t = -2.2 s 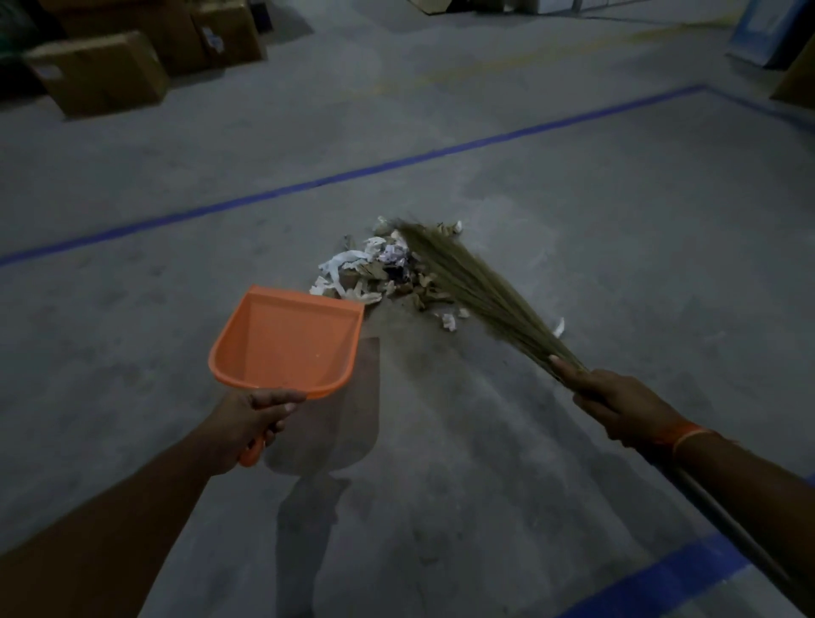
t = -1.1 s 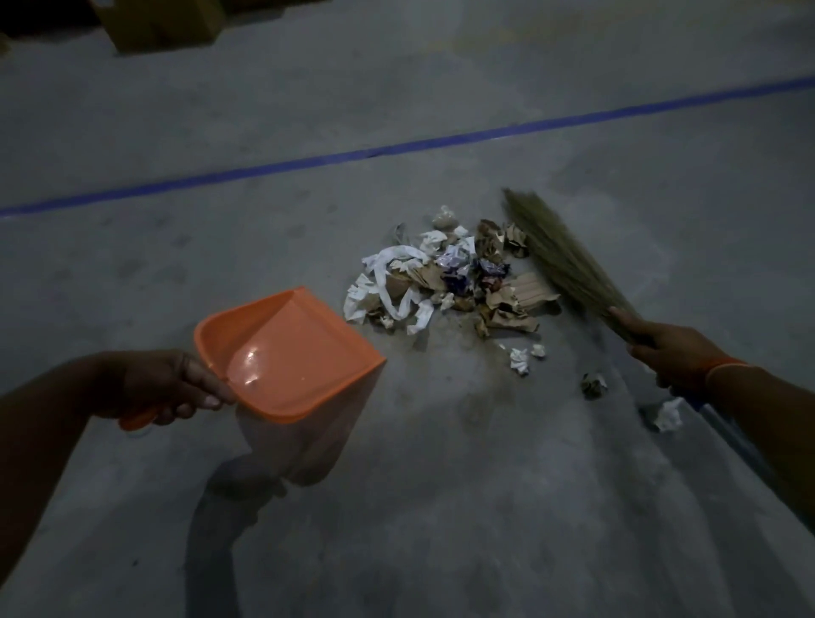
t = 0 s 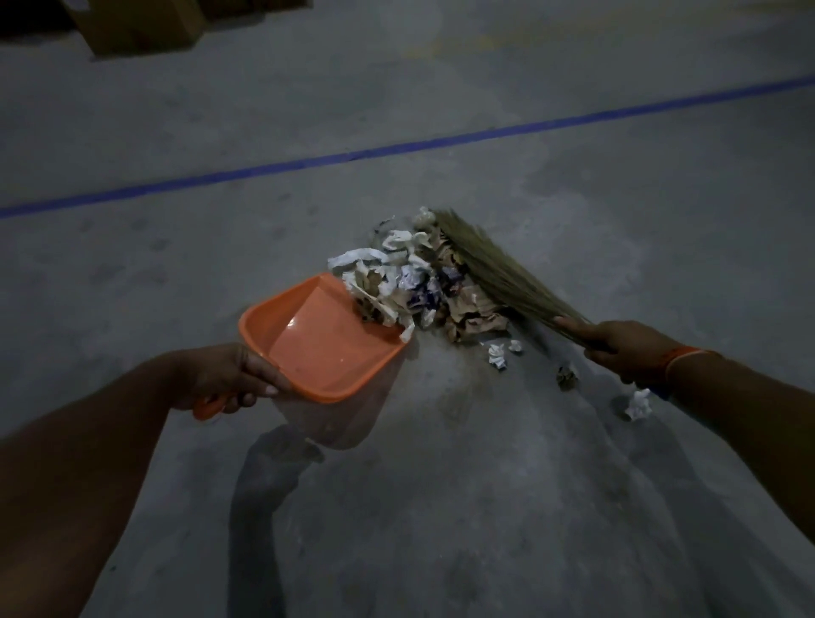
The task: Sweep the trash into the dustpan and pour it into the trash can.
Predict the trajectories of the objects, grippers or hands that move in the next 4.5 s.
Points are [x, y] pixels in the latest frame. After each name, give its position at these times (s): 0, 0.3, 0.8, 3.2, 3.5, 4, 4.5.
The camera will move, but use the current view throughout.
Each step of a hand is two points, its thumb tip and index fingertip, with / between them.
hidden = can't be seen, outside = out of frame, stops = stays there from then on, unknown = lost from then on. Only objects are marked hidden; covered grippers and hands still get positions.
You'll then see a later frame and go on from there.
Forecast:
orange plastic dustpan: [322, 340] [324, 344] [318, 341] [303, 436] [308, 427] [307, 420] [308, 421]
grass broom with metal handle: [525, 291] [495, 312] [480, 350] [509, 457] [503, 451] [483, 442] [524, 430]
pile of paper scraps and wrappers: [418, 283] [395, 306] [379, 322] [366, 436] [367, 427] [345, 434] [357, 422]
left hand: [266, 398]/[283, 394] [281, 399]/[297, 394] [307, 390]/[323, 385] [255, 506]/[276, 501] [264, 496]/[285, 490] [266, 490]/[288, 483] [266, 492]/[287, 482]
right hand: [585, 348]/[556, 318] [565, 367]/[531, 335] [553, 413]/[519, 375] [619, 583]/[568, 526] [580, 558]/[539, 496] [584, 570]/[544, 510] [601, 531]/[563, 479]

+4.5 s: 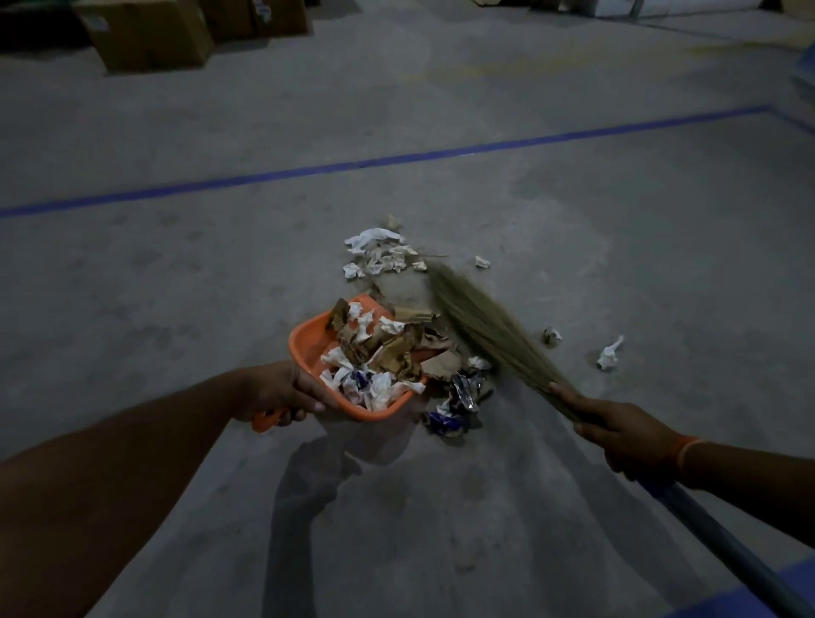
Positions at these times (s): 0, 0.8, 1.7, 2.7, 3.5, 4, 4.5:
orange plastic dustpan: [349, 359] [401, 296] hidden hidden hidden hidden hidden
grass broom with metal handle: [520, 354] [514, 333] hidden hidden hidden hidden hidden
pile of paper scraps and wrappers: [388, 359] [416, 300] hidden hidden hidden [395, 225] [395, 225]
left hand: [318, 413]/[333, 407] [380, 348]/[393, 345] unknown
right hand: [577, 422]/[549, 383] [592, 412]/[567, 367] unknown

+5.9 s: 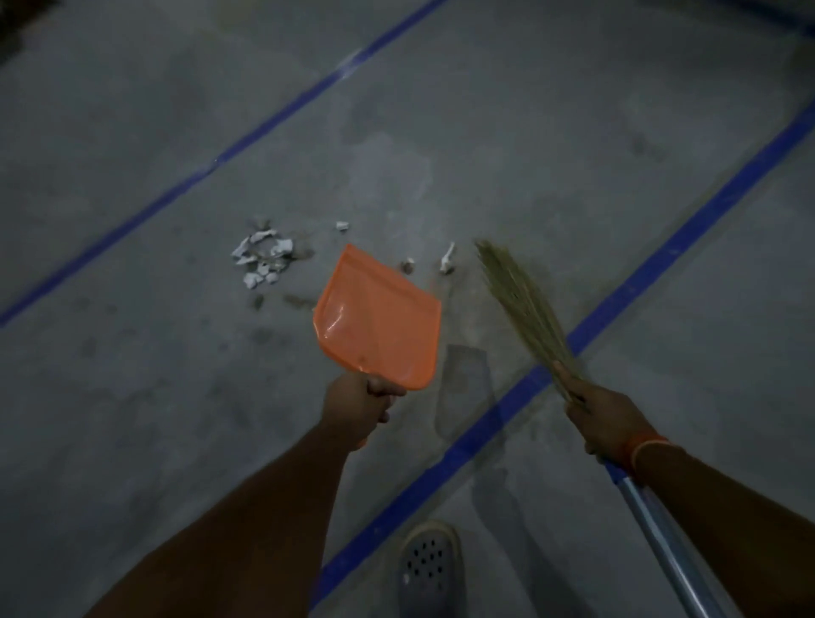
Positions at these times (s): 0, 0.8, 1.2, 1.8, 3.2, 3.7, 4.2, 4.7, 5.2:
orange plastic dustpan: [378, 320] [216, 326] [150, 349] [116, 316] [62, 273] [88, 292] [109, 291] [162, 282] [210, 278]
grass broom with metal handle: [540, 334] [397, 363] [304, 490] [207, 392] [163, 300] [170, 365] [220, 348] [254, 331] [339, 339]
pile of paper scraps and wrappers: [265, 256] [265, 256] [265, 256] [219, 259] [236, 244] [227, 258] [247, 246] [257, 252] [260, 270]
left hand: [386, 397]/[399, 395] [228, 399]/[237, 396] [133, 426]/[142, 426] [90, 376]/[99, 377] [46, 326]/[53, 325] [72, 346]/[79, 345] [94, 346]/[102, 345] [148, 337]/[156, 336] [199, 320]/[205, 319]
right hand: [570, 401]/[551, 362] [418, 440]/[408, 400] [279, 573]/[287, 534] [178, 449]/[201, 416] [148, 343]/[167, 317] [159, 418]/[174, 384] [205, 410]/[217, 379] [244, 391]/[251, 358] [332, 387]/[338, 360]

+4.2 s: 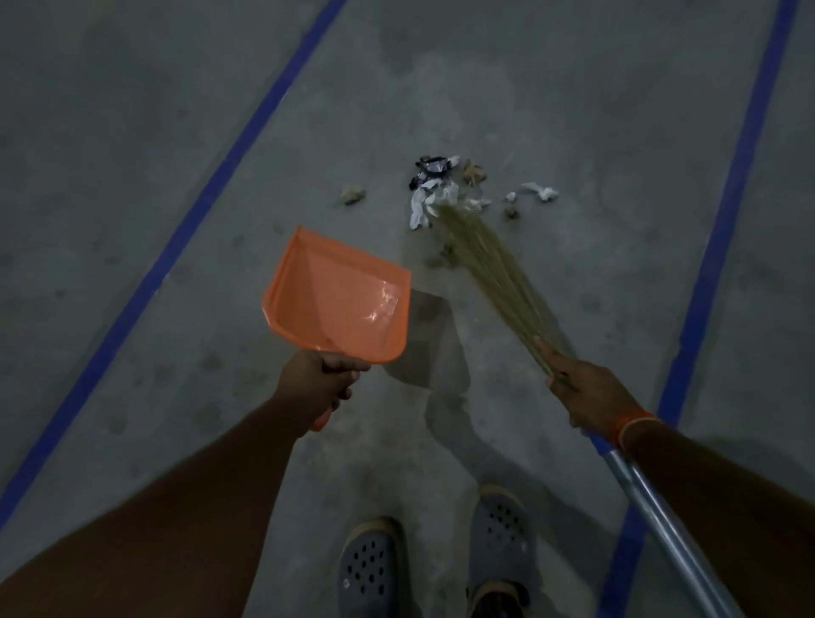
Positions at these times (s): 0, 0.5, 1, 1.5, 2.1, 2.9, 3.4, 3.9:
orange plastic dustpan: [337, 298] [395, 262] [400, 253] [396, 271] [404, 279] [329, 287] [325, 303] [323, 305]
grass broom with metal handle: [517, 306] [558, 266] [570, 263] [559, 275] [556, 240] [444, 245] [413, 269] [504, 264]
pile of paper scraps and wrappers: [443, 194] [457, 197] [465, 218] [460, 230] [446, 211] stops
left hand: [352, 373]/[364, 367] [407, 335]/[418, 330] [399, 309]/[409, 304] [387, 320]/[398, 317] [394, 326]/[403, 321] [325, 334]/[334, 328] [319, 350]/[328, 343] [313, 351]/[322, 344]
right hand: [552, 376]/[535, 339] [589, 333]/[575, 295] [585, 316]/[578, 285] [596, 333]/[585, 304] [582, 278]/[569, 252] [491, 284]/[471, 261] [456, 300]/[435, 276] [547, 312]/[531, 283]

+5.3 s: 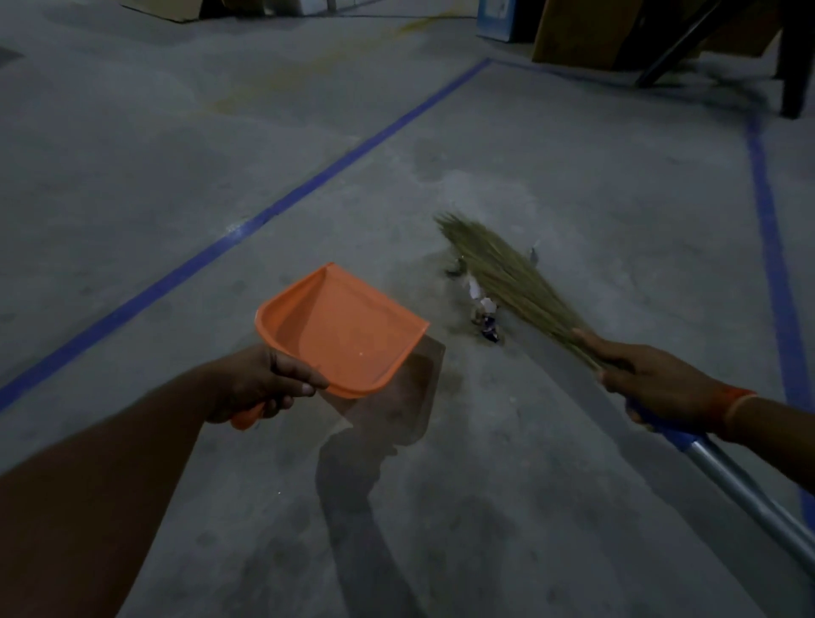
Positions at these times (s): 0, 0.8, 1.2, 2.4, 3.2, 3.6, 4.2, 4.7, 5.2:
orange plastic dustpan: [340, 331] [381, 333] [365, 344] [372, 378] [311, 358] [336, 342] [316, 356] [296, 357] [277, 396]
grass broom with metal handle: [541, 307] [548, 261] [542, 295] [538, 369] [529, 330] [497, 315] [449, 355] [448, 358] [530, 373]
pile of paper scraps and wrappers: [484, 293] [482, 282] [466, 306] [446, 314] [435, 311] [425, 310] [359, 343] [346, 362] [312, 388]
left hand: [305, 393]/[322, 387] [344, 392]/[359, 387] [321, 400]/[336, 396] [323, 435]/[339, 433] [262, 413]/[279, 410] [291, 393]/[307, 390] [287, 400]/[305, 396] [267, 409]/[287, 405] [199, 464]/[221, 460]
right hand: [603, 369]/[575, 330] [604, 302]/[577, 277] [617, 338]/[584, 313] [590, 447]/[566, 403] [583, 399]/[559, 359] [556, 361]/[526, 331] [535, 405]/[503, 376] [546, 419]/[512, 383] [612, 469]/[580, 419]

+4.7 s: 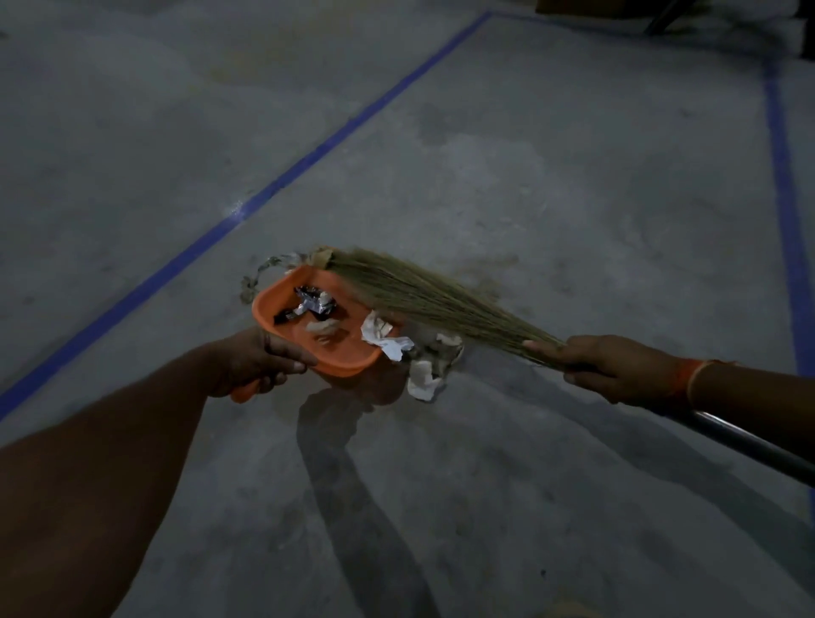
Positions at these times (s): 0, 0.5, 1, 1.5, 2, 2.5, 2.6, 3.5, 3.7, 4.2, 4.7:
orange plastic dustpan: [318, 322] [303, 358] [316, 411] [338, 391] [341, 378] [320, 375] [317, 371] [198, 383] [179, 397] [162, 408] [134, 463]
grass broom with metal handle: [465, 316] [545, 325] [562, 384] [488, 396] [458, 404] [438, 395] [440, 378] [421, 290] [416, 296] [376, 306] [354, 322]
pile of paper scraps and wrappers: [363, 329] [328, 358] [334, 407] [370, 395] [361, 386] [330, 380] [325, 378] [191, 398] [176, 410] [156, 423] [121, 479]
left hand: [295, 372]/[313, 367] [237, 421]/[256, 418] [226, 476]/[245, 474] [277, 454]/[297, 450] [322, 445]/[338, 438] [303, 439]/[319, 430] [295, 439]/[312, 430] [150, 472]/[170, 463] [119, 487]/[142, 475] [74, 512]/[98, 500] [29, 594]/[60, 568]
right hand: [561, 368]/[527, 336] [625, 409]/[595, 364] [639, 474]/[609, 433] [562, 472]/[530, 428] [533, 486]/[503, 440] [535, 482]/[500, 438] [534, 466]/[500, 422] [485, 340]/[459, 305] [480, 341]/[451, 310] [444, 342]/[409, 317] [428, 362]/[394, 339]

